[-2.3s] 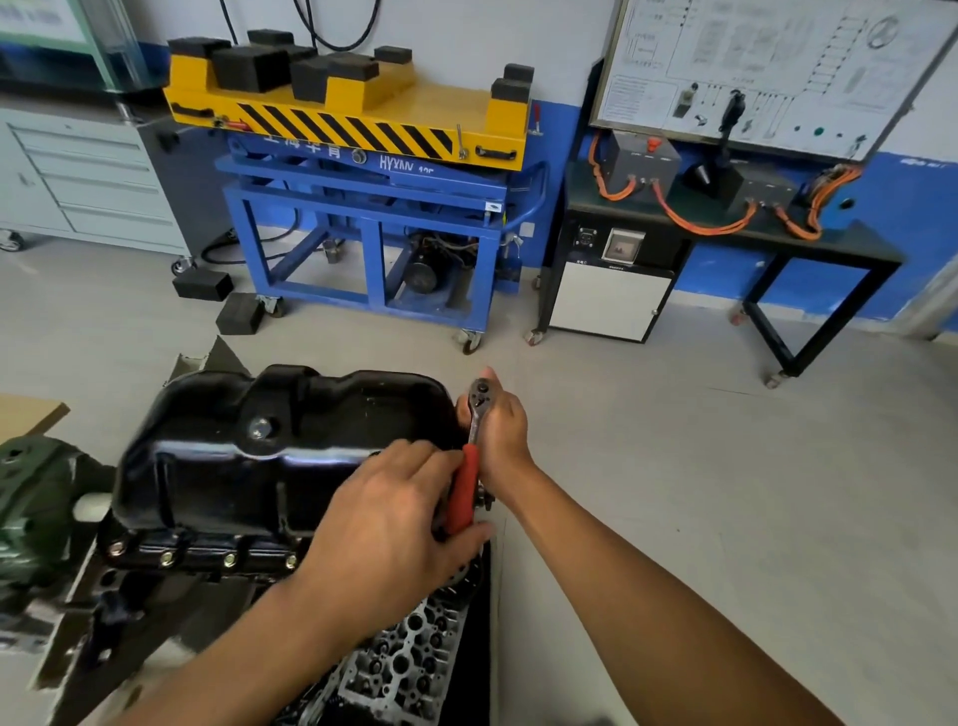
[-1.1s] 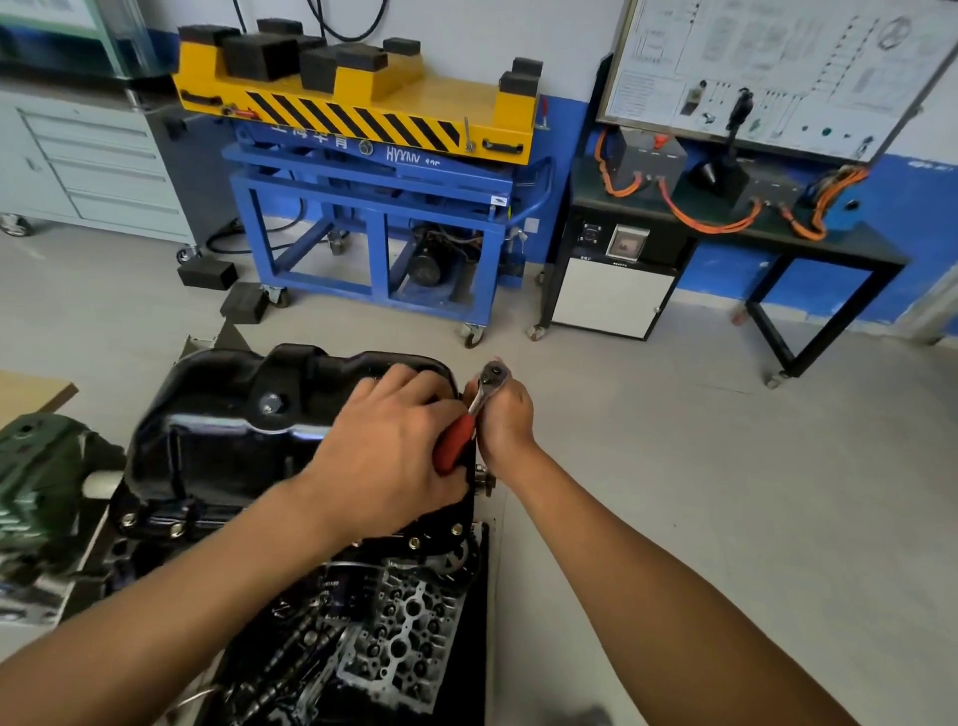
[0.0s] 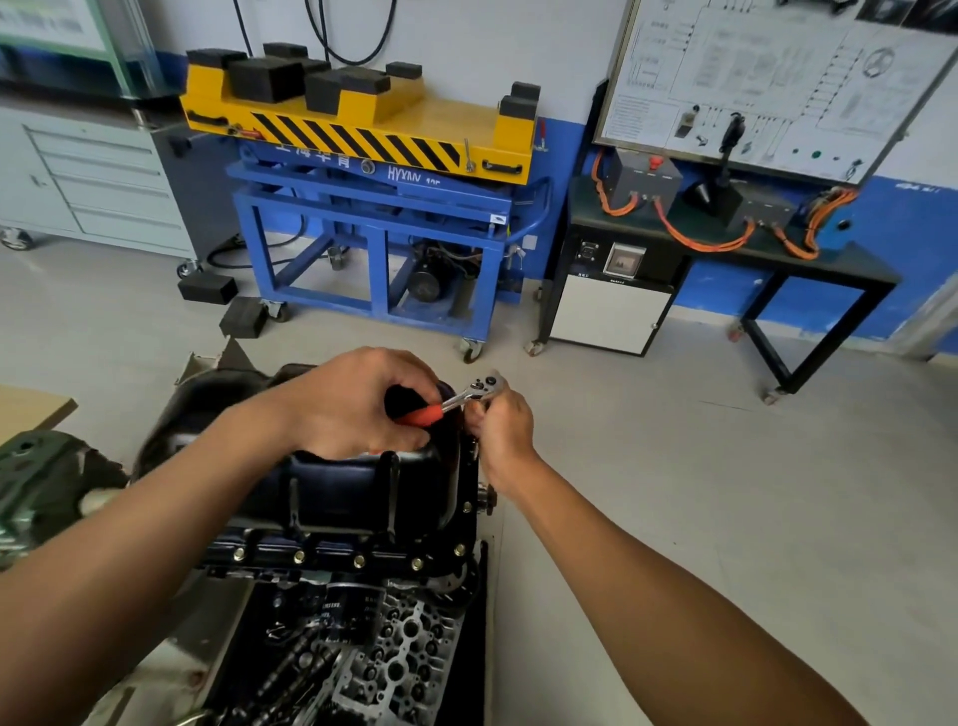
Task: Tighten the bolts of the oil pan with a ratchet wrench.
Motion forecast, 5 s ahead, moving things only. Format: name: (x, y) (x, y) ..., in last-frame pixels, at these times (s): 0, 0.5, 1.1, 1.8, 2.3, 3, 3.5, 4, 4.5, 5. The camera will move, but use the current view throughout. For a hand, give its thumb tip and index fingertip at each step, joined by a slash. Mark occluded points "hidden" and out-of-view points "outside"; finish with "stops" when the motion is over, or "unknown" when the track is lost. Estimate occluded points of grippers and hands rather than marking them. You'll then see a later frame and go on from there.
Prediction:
ratchet wrench with red handle: (442, 409) (538, 502) (536, 476) (528, 462) (532, 422) (525, 458) (530, 473) (528, 419) (498, 499) (505, 400)
left hand: (426, 442)/(445, 418) (508, 485)/(524, 420) (505, 471)/(509, 440) (487, 456)/(498, 434) (491, 461)/(498, 413) (486, 443)/(485, 398) (485, 458)/(500, 399) (493, 462)/(501, 396) (477, 449)/(496, 390) (489, 454)/(496, 372)

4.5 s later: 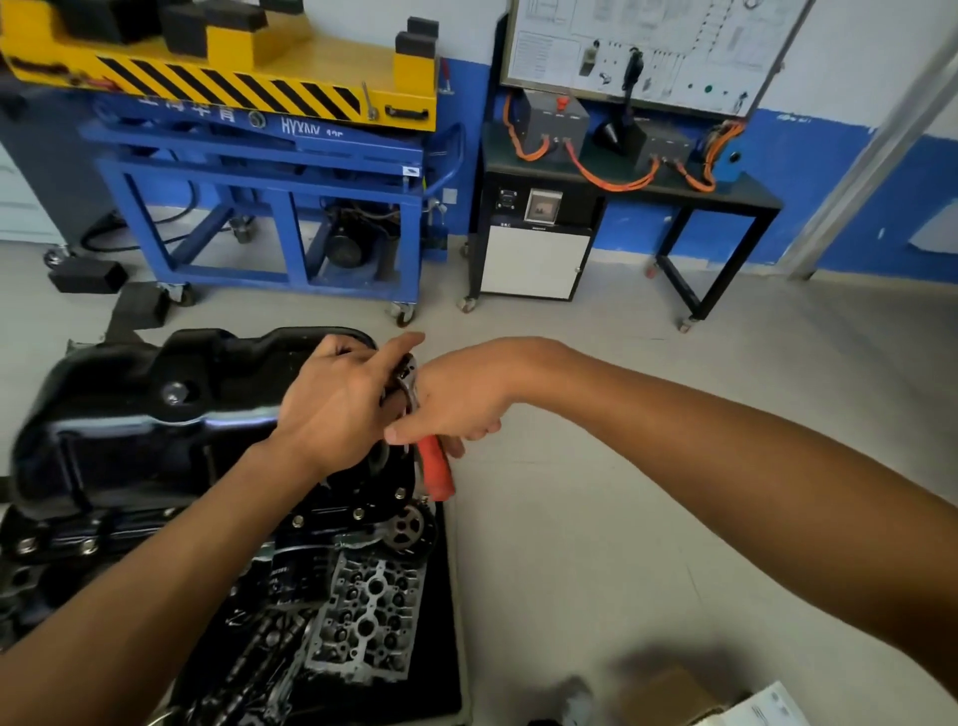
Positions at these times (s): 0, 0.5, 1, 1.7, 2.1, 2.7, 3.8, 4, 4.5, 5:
ratchet wrench with red handle: (425, 434) (421, 340) (412, 443) (423, 336) (392, 453) (443, 342) (467, 375) (434, 335) (412, 449) (463, 381)
left hand: (401, 392)/(412, 331) (413, 395)/(408, 312) (387, 411)/(410, 325) (411, 404)/(419, 324) (391, 416)/(414, 329) (412, 401)/(426, 337) (415, 400)/(425, 355) (413, 400)/(423, 339) (397, 416)/(421, 354) (412, 401)/(424, 356)
right hand: (385, 434)/(454, 449) (448, 339)/(419, 334) (366, 430)/(426, 422) (437, 348)/(432, 337) (359, 433)/(429, 443) (462, 336)/(453, 336) (462, 393)/(483, 384) (446, 334)/(441, 328) (377, 434)/(450, 437) (456, 396)/(480, 389)

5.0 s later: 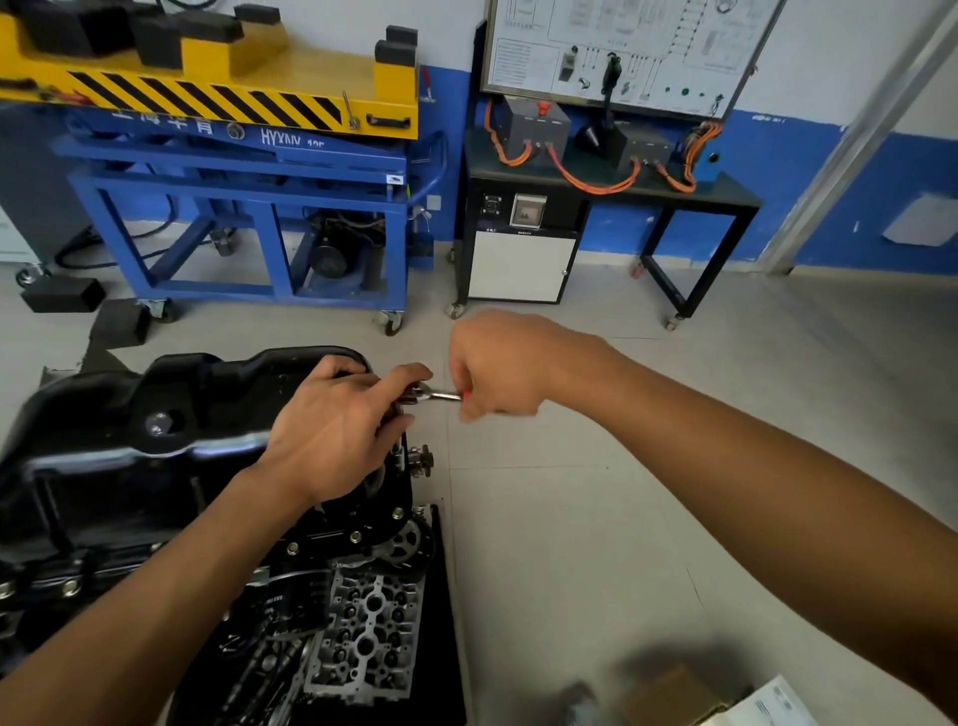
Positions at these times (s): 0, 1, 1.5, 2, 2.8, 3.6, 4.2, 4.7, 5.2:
ratchet wrench with red handle: (460, 397) (413, 476) (425, 352) (461, 414) (451, 377) (410, 477) (448, 448) (416, 350) (396, 474)
left hand: (408, 419)/(419, 373) (397, 414)/(410, 376) (411, 414)/(419, 351) (412, 406)/(413, 348) (409, 414)/(419, 358) (397, 426)/(406, 373) (408, 413)/(413, 342) (407, 406)/(400, 331) (387, 420)/(407, 361)
right hand: (453, 413)/(477, 404) (380, 466)/(454, 468) (447, 346)/(432, 350) (441, 423)/(501, 426) (452, 376)/(469, 375) (377, 448)/(445, 469) (431, 453)/(471, 448) (428, 362)/(417, 354) (375, 442)/(415, 458)

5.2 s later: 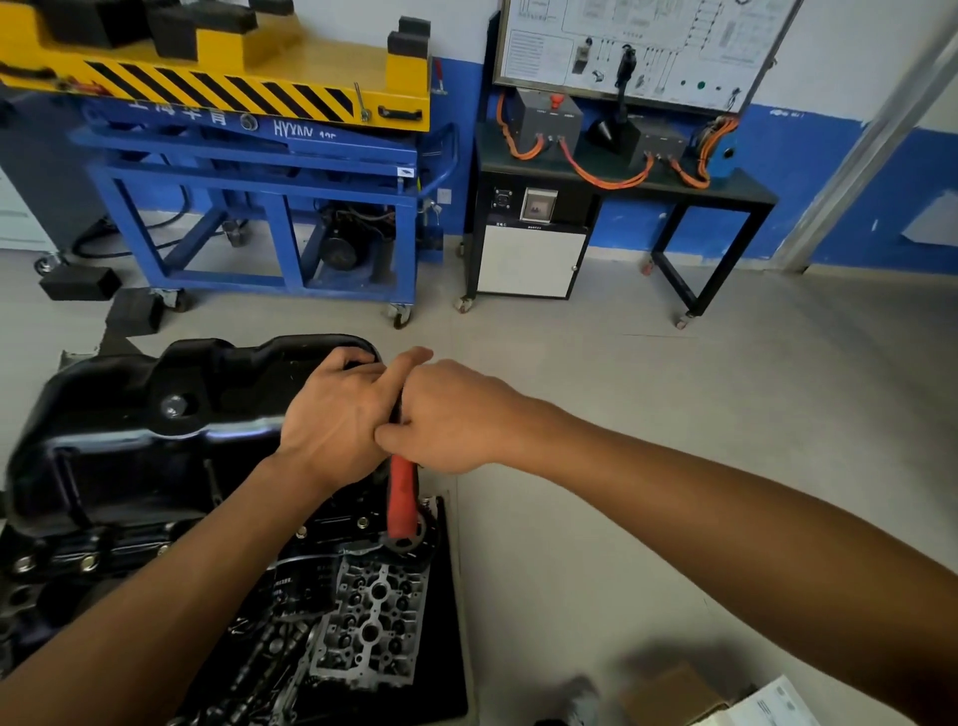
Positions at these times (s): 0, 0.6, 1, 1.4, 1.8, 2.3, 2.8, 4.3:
ratchet wrench with red handle: (403, 461) (421, 344) (460, 386) (412, 445) (461, 375) (463, 374) (442, 437) (432, 365)
left hand: (394, 408)/(415, 350) (415, 398)/(415, 331) (412, 391)/(414, 357) (404, 407)/(413, 373) (414, 394)/(417, 369) (415, 392)/(415, 353) (407, 407)/(418, 349) (413, 414)/(419, 338)
right hand: (382, 428)/(421, 445) (455, 361)/(414, 345) (458, 387)/(488, 390) (378, 461)/(436, 460) (472, 373)/(489, 366) (473, 371)/(492, 365) (409, 444)/(473, 428) (459, 355)/(444, 370)

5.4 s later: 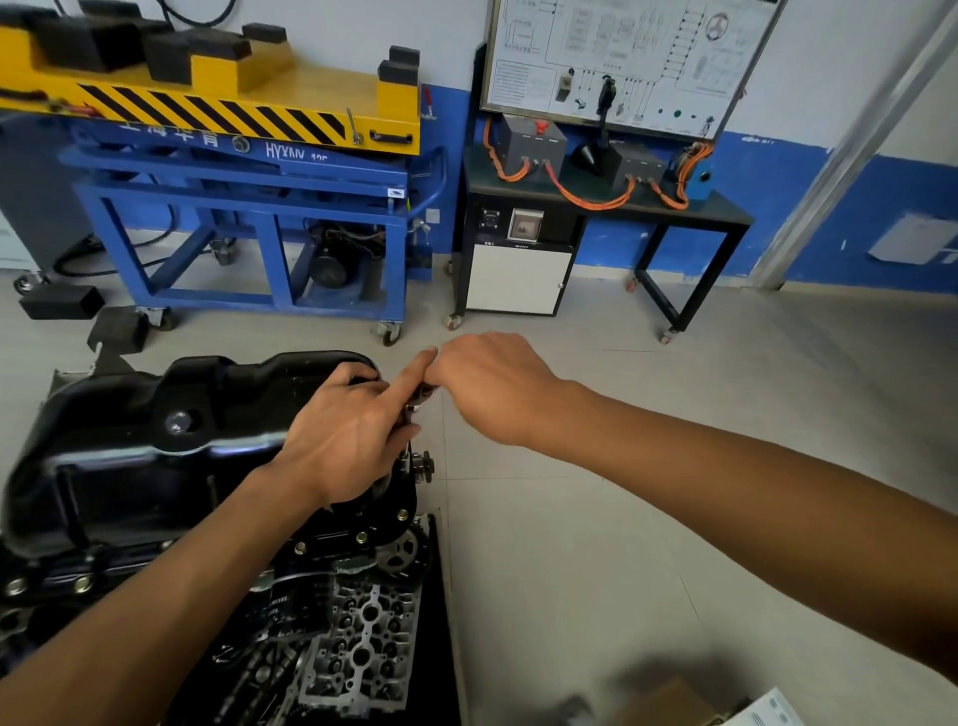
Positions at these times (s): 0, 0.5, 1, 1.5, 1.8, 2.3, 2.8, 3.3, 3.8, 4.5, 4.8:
ratchet wrench with red handle: (431, 386) (468, 421) (451, 450) (418, 357) (435, 360) (387, 479) (458, 412) (423, 363) (429, 465) (435, 366) (463, 381)
left hand: (411, 426)/(423, 346) (417, 422)/(422, 347) (406, 428)/(421, 359) (411, 425)/(410, 333) (410, 424)/(413, 342) (390, 443)/(419, 366) (417, 423)/(430, 366) (413, 424)/(421, 362) (391, 439)/(410, 367) (413, 413)/(419, 361) (427, 416)/(422, 380)
right hand: (471, 374)/(430, 378) (400, 402)/(452, 409) (409, 424)/(447, 422) (458, 395)/(409, 375) (447, 395)/(432, 388) (367, 451)/(418, 472) (469, 409)/(488, 419) (437, 370)/(415, 356) (396, 450)/(440, 447) (431, 375)/(443, 367) (430, 407)/(472, 390)

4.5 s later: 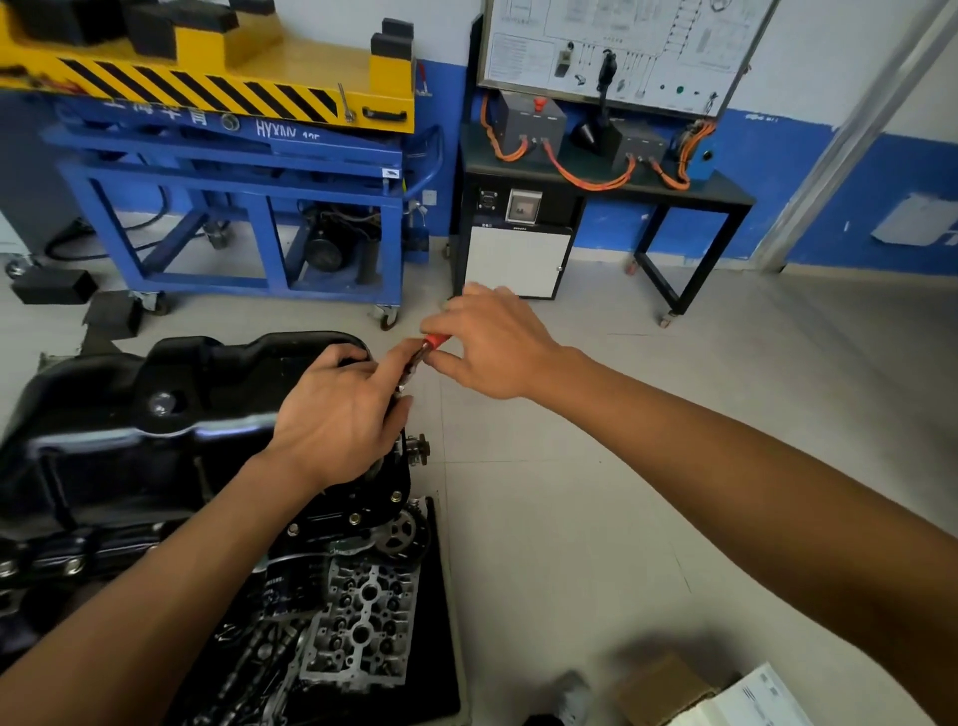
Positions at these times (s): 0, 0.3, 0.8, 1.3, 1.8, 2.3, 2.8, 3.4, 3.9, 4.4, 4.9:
ratchet wrench with red handle: (427, 347) (455, 362) (465, 391) (468, 392) (459, 414) (463, 432) (465, 459) (460, 465) (452, 471) (437, 392) (459, 440)
left hand: (405, 394)/(410, 341) (419, 398)/(413, 361) (421, 402)/(413, 365) (418, 428)/(414, 392) (410, 448)/(410, 410) (416, 452)/(423, 427) (414, 453)/(433, 412) (416, 454)/(431, 406) (397, 393)/(417, 456) (420, 406)/(404, 456) (397, 395)/(412, 444)
right hand: (422, 356)/(435, 348) (421, 388)/(465, 371) (423, 402)/(493, 410) (428, 378)/(493, 409) (429, 387)/(482, 428) (442, 397)/(479, 447) (444, 455)/(492, 490) (446, 466)/(478, 498) (432, 470)/(467, 507) (455, 298)/(451, 350) (485, 418)/(519, 472)

